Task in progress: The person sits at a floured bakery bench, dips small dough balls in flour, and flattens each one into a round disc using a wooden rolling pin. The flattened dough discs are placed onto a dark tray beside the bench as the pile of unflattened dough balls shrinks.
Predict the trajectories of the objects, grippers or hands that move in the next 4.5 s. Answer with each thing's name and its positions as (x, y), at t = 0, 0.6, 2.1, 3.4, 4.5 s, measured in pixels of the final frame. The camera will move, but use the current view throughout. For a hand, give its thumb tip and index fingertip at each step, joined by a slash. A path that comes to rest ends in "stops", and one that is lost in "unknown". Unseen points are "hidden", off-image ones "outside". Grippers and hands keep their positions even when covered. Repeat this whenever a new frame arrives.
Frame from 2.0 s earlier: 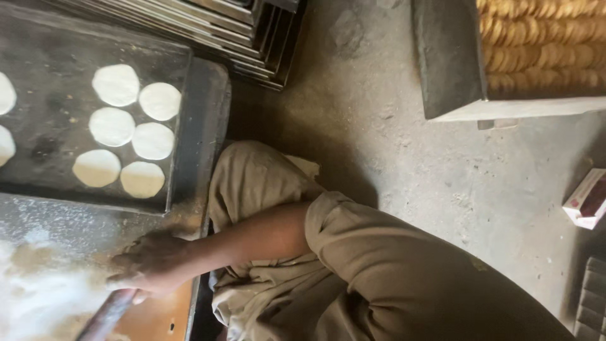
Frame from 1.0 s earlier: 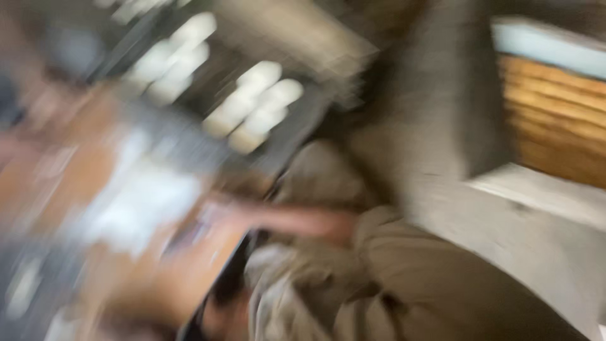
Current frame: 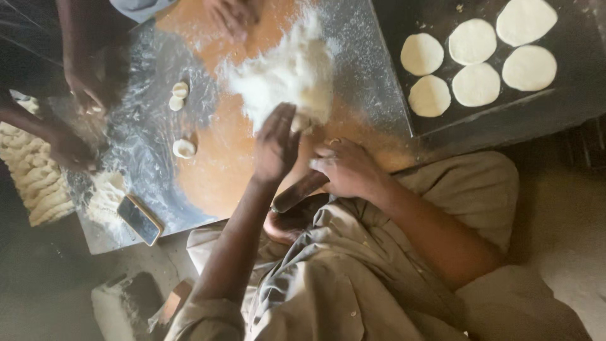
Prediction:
dark wooden rolling pin: (305, 188) (311, 183) (298, 192) (286, 138) (297, 198)
small white dough piece: (299, 122) (300, 158) (287, 173) (411, 18) (411, 18)
small white dough piece: (184, 149) (184, 149) (184, 149) (218, 174) (261, 147)
left hand: (300, 133)/(294, 114) (303, 177)/(300, 153) (275, 178)/(273, 165) (246, 182)/(219, 170) (282, 164)/(281, 139)
right hand: (324, 187)/(312, 166) (314, 189)/(321, 169) (315, 200)/(310, 178) (302, 154)/(304, 135) (314, 202)/(303, 175)

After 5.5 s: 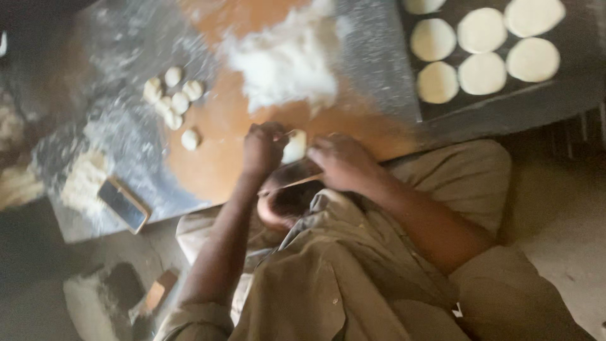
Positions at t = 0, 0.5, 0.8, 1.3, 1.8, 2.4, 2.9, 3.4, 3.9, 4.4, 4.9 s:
dark wooden rolling pin: (296, 173) (301, 164) (304, 158) (309, 148) stops
small white dough piece: (294, 146) (351, 100) (399, 61) outside outside hidden hidden hidden hidden hidden hidden
stained brown baking tray: hidden hidden hidden hidden outside outside outside outside outside (502, 24) (525, 37)
right hand: (316, 171)/(311, 154) (301, 169)/(296, 150) (286, 172)/(284, 154) (307, 154)/(313, 144) (377, 118)/(391, 113) outside outside outside (512, 109)/(566, 57) (407, 54)/outside (418, 63)/(465, 8)

